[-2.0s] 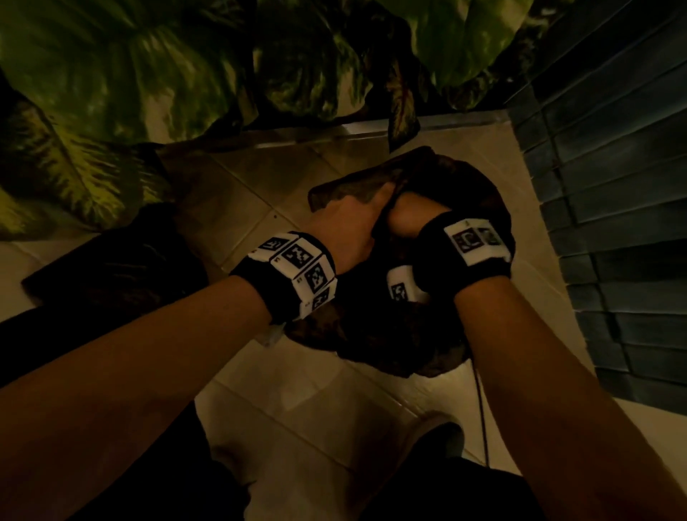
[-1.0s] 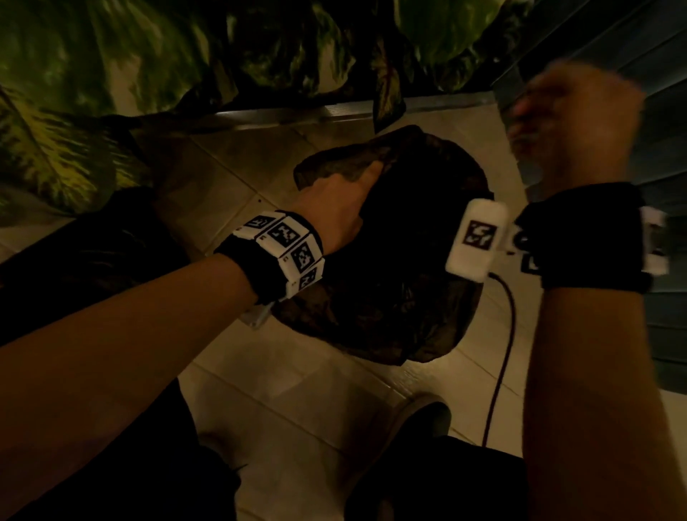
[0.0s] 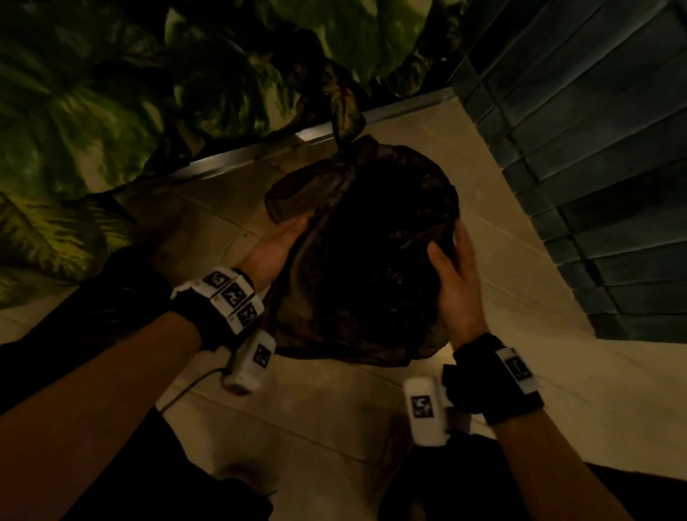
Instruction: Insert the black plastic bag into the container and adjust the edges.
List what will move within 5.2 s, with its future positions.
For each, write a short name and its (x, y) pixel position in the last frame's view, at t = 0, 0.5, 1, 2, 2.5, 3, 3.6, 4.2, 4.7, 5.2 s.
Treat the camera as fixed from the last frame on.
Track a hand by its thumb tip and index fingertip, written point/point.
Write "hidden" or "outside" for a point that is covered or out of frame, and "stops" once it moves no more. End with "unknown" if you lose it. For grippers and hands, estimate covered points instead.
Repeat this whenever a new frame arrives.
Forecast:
bin covered with a black plastic bag: (370, 258) (380, 262) (369, 300) (370, 306) (373, 324) (372, 331) (366, 340) (355, 338) (351, 345) (342, 362)
left hand: (305, 217)/(321, 215) (315, 155)/(322, 131) (343, 182)/(349, 185) (351, 189)/(364, 192) (351, 209)/(363, 216) (421, 232)/(424, 215) (337, 218)/(350, 230) (405, 251)/(401, 243) (369, 234)/(357, 249) (335, 248)/(335, 252)
right hand: (426, 238)/(441, 213) (424, 244)/(416, 226) (506, 182)/(491, 199) (403, 199)/(389, 210) (407, 205)/(394, 221) (413, 223)/(405, 233) (393, 257)/(377, 260) (407, 243)/(388, 244) (415, 280)/(398, 282) (412, 308)/(408, 317)

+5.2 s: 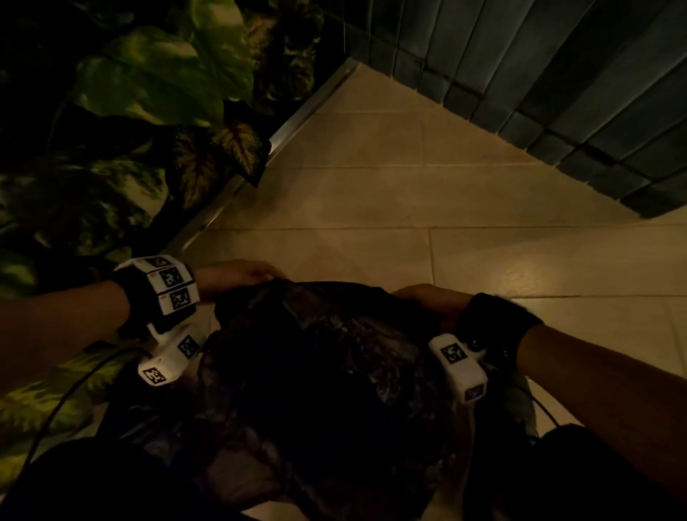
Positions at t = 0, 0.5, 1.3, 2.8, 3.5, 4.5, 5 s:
bin covered with a black plastic bag: (327, 400) (323, 404) (305, 360) (320, 389) (322, 387) (317, 386) (300, 390)
left hand: (274, 288)/(285, 287) (272, 293)/(266, 298) (221, 332)/(219, 323) (261, 291)/(285, 280) (273, 230)/(294, 210) (323, 268)/(324, 258) (282, 252)/(299, 254)
right hand: (391, 303)/(389, 315) (383, 344)/(371, 353) (404, 227)/(386, 251) (398, 268)/(385, 282) (451, 255)/(433, 257) (365, 279)/(351, 285) (386, 314)/(376, 314)

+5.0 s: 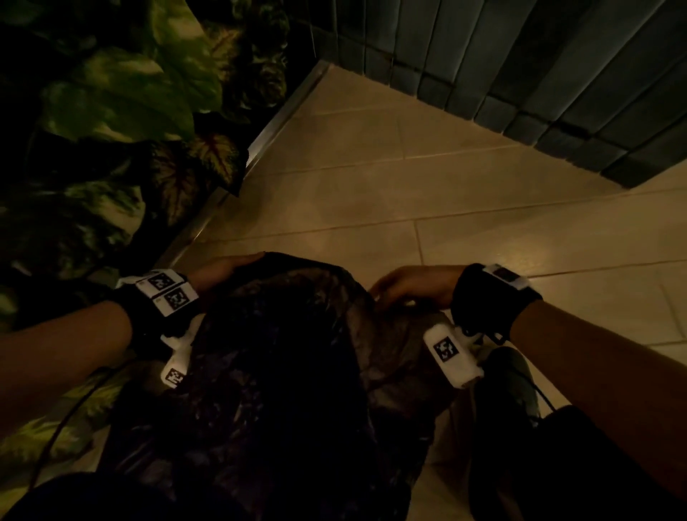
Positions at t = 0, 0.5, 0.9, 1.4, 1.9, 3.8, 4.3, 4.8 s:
bin covered with a black plastic bag: (295, 392) (298, 403) (295, 417) (307, 363) (296, 320) hidden (348, 254) (347, 248)
left hand: (266, 256)/(283, 257) (183, 307)/(197, 307) (215, 371)/(237, 345) (244, 283)/(264, 278) (210, 323)/(205, 303) unknown
right hand: (375, 308)/(366, 309) (373, 296)/(360, 302) (398, 264)/(393, 296) (354, 259)/(336, 276) (382, 223)/(384, 247) unknown

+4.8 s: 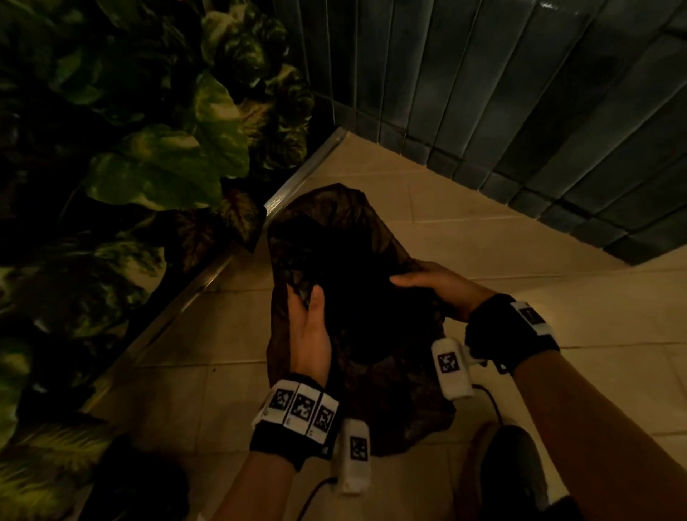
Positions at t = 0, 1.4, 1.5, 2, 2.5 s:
bin covered with a black plastic bag: (356, 320) (446, 195) (450, 191) (462, 164) (475, 160)
left hand: (313, 287)/(289, 273) (383, 135)/(377, 114) (388, 130)/(382, 109) (396, 118)/(388, 95) (409, 116)/(399, 99)
right hand: (389, 278)/(374, 269) (505, 176)/(501, 179) (512, 170)/(506, 176) (525, 147)/(525, 139) (555, 144)/(559, 150)

